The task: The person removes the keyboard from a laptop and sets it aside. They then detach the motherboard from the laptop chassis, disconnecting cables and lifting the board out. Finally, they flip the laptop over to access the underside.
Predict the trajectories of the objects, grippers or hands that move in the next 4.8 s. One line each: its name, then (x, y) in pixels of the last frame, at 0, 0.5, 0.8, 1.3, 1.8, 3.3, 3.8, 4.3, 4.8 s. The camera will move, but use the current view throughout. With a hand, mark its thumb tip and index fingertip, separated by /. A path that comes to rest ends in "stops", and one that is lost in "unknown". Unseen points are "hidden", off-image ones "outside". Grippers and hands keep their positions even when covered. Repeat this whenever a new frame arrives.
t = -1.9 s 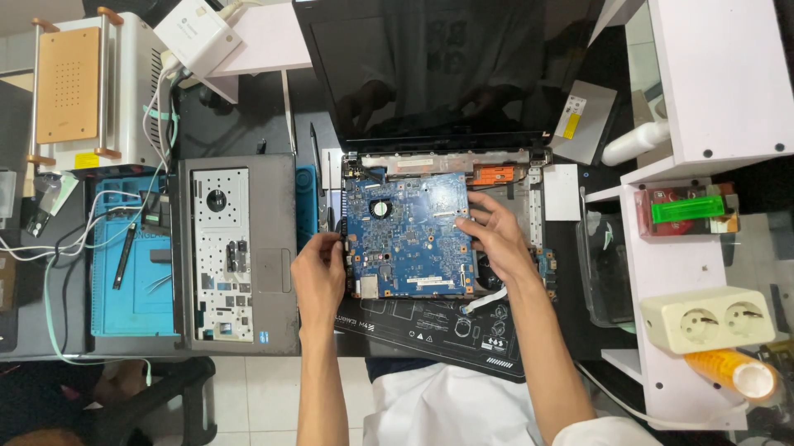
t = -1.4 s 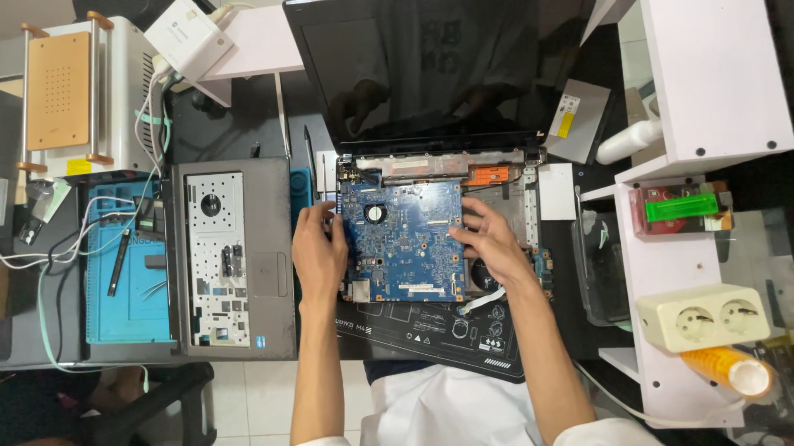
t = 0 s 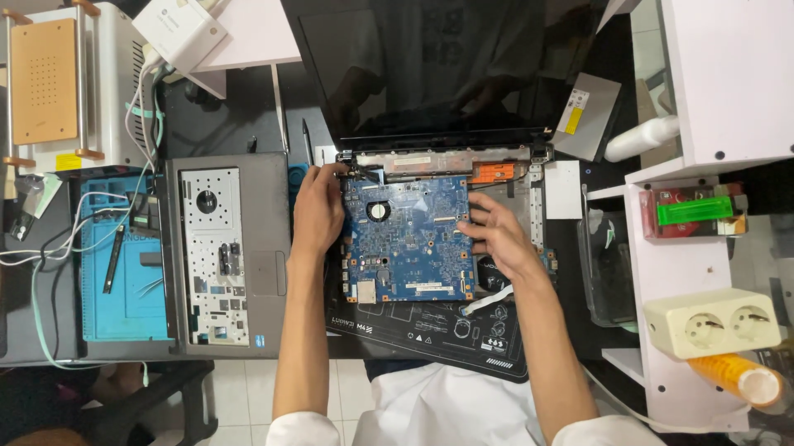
left hand: (333, 183)/(344, 167) (332, 186)/(349, 171) (335, 183)/(351, 171) (336, 181)/(352, 171) (348, 174)/(351, 168) (344, 175)/(345, 172) (339, 178)/(345, 171) (338, 181)/(339, 172) (372, 235)/(359, 209)
right hand: (459, 224)/(455, 200) (456, 225)/(453, 200) (457, 224)/(452, 200) (455, 227)/(451, 202) (453, 231)/(449, 206) (460, 217)/(457, 197) (462, 217)/(456, 198) (472, 223)/(466, 205) (487, 226)/(484, 209)

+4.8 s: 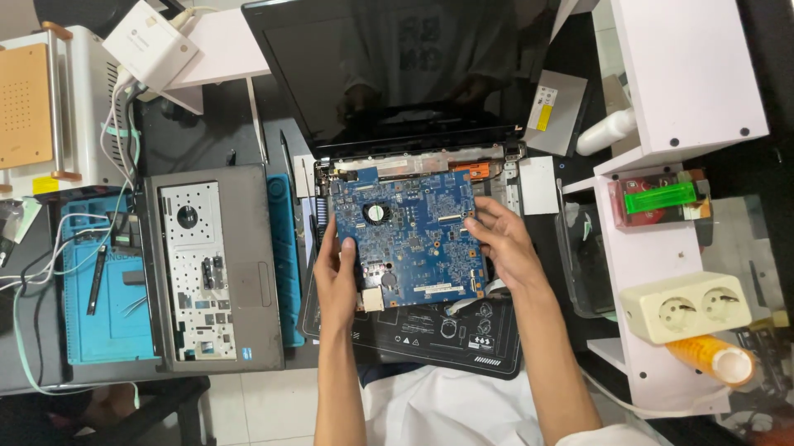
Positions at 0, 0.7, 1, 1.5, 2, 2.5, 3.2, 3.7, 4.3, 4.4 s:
blue laptop motherboard: (406, 239) (304, 236) (235, 253) (213, 258) (220, 248) stops
left hand: (352, 239)/(338, 214) (252, 281)/(241, 268) (221, 321)/(210, 316) (208, 331)/(196, 325) (202, 310)/(174, 302) (330, 212)/(324, 189) (431, 267)/(428, 242) (451, 285)/(437, 261) (440, 287)/(452, 271) (419, 278)/(430, 255)
right hand: (465, 222)/(461, 206) (334, 203)/(320, 171) (229, 208)/(210, 187) (197, 216)/(176, 199) (214, 200)/(198, 181) (399, 173)/(395, 144) (462, 257)/(455, 241) (513, 244)/(491, 233) (492, 248)/(481, 238) (473, 253)/(470, 237)

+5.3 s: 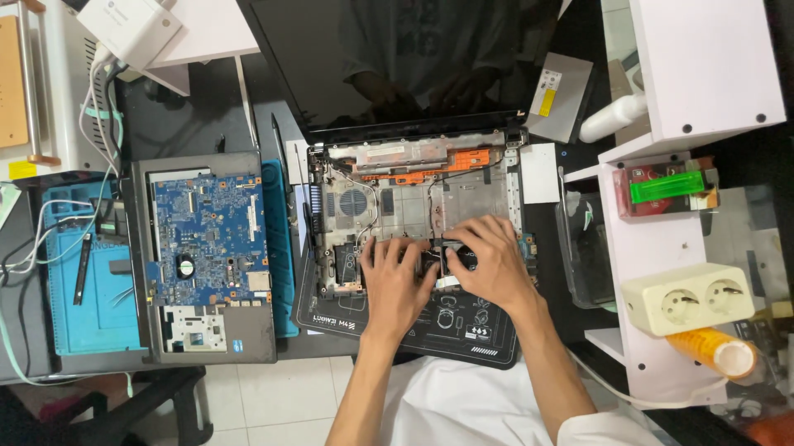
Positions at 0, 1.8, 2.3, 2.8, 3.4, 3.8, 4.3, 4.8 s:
black Acer laptop: (416, 159) (417, 157) (416, 155) (419, 158) (429, 214) (423, 219) (422, 219) (395, 216)
right hand: (451, 252)/(448, 237) (462, 299)/(447, 265) (460, 296)/(446, 263) (461, 296)/(446, 264) (576, 291)/(553, 282) (516, 239)/(540, 204) (514, 233)/(528, 202) (482, 254)/(471, 186)

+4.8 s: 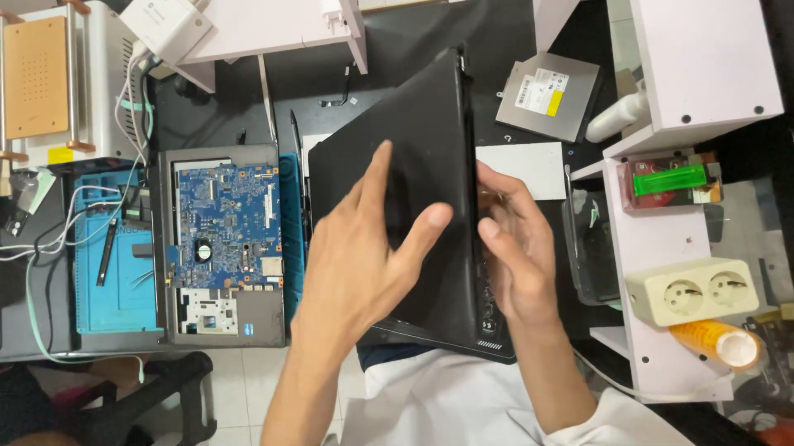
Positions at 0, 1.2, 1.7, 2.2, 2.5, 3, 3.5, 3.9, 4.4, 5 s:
black Acer laptop: (403, 198) (281, 204) (385, 178) (425, 173) stops
thin white antenna wire: hidden (441, 196) (441, 196) (441, 196) (441, 196) (441, 196) (424, 201) (425, 199) (436, 198) (436, 212)
left hand: (445, 208)/(379, 146) (260, 227)/(173, 167) (290, 188)/(264, 158) (358, 177)/(319, 168) (363, 173)/(318, 171) (366, 168)/(321, 169) (386, 220)/(374, 214) (411, 218)/(406, 221) (419, 208)/(418, 208) (414, 206)/(412, 208)
right hand: (483, 229)/(475, 169) (350, 218)/(342, 205) (491, 184)/(506, 159) (508, 175)/(538, 140) (498, 164)/(534, 145) (489, 173)/(526, 134) (450, 214)/(450, 207) stops

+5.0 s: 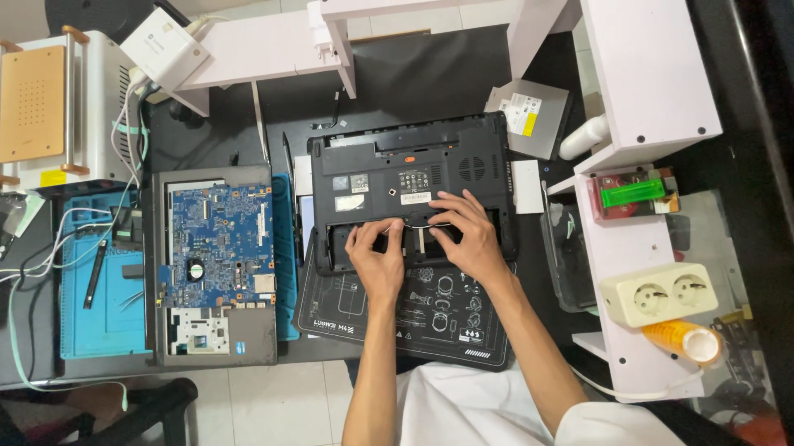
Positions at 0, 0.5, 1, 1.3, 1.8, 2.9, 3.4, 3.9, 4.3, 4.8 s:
thin white antenna wire: (418, 227) (424, 233) (432, 218) (431, 211) (447, 220) (457, 214) (476, 211) (464, 228) (454, 252) (419, 232)
left hand: (400, 222)/(398, 224) (401, 231)/(402, 230) (416, 229)/(421, 226) (419, 213)/(423, 209) (438, 235)/(439, 229) (435, 215)/(428, 216) (467, 205)/(460, 206) (466, 232)/(461, 230) (453, 296)/(444, 269) (403, 242)/(399, 239)
right hand: (435, 230)/(434, 221) (434, 232)/(433, 223) (437, 228)/(436, 218) (436, 229)/(435, 215) (443, 230)/(442, 216) (471, 233)/(482, 212) (472, 228)/(485, 211) (472, 225)/(480, 217) (469, 246)/(461, 243) (432, 241)/(429, 226)

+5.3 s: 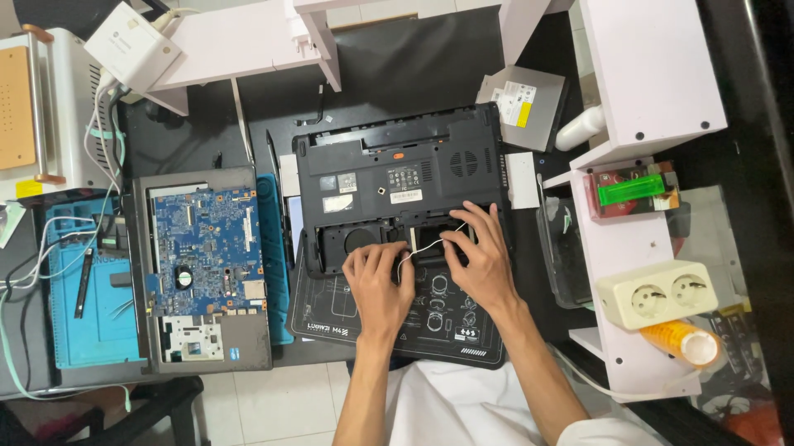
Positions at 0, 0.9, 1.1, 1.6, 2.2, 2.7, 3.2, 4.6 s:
black Acer laptop: (402, 190) (403, 190) (403, 189) (403, 194) (403, 193) (406, 182) (402, 159) (408, 176)
left hand: (406, 256)/(403, 246) (379, 257)/(374, 253) (400, 279)/(379, 258) (377, 276)/(370, 266) (357, 241)/(347, 234) (343, 170)/(319, 151) (332, 70)/(291, 83) (336, 141)/(307, 145)
right hand: (447, 242)/(444, 236) (489, 218)/(512, 182) (492, 216)/(512, 180) (496, 216)/(508, 186) (513, 220)/(498, 191) (499, 209)/(492, 193) (484, 216)/(488, 198) (487, 233)/(514, 198)

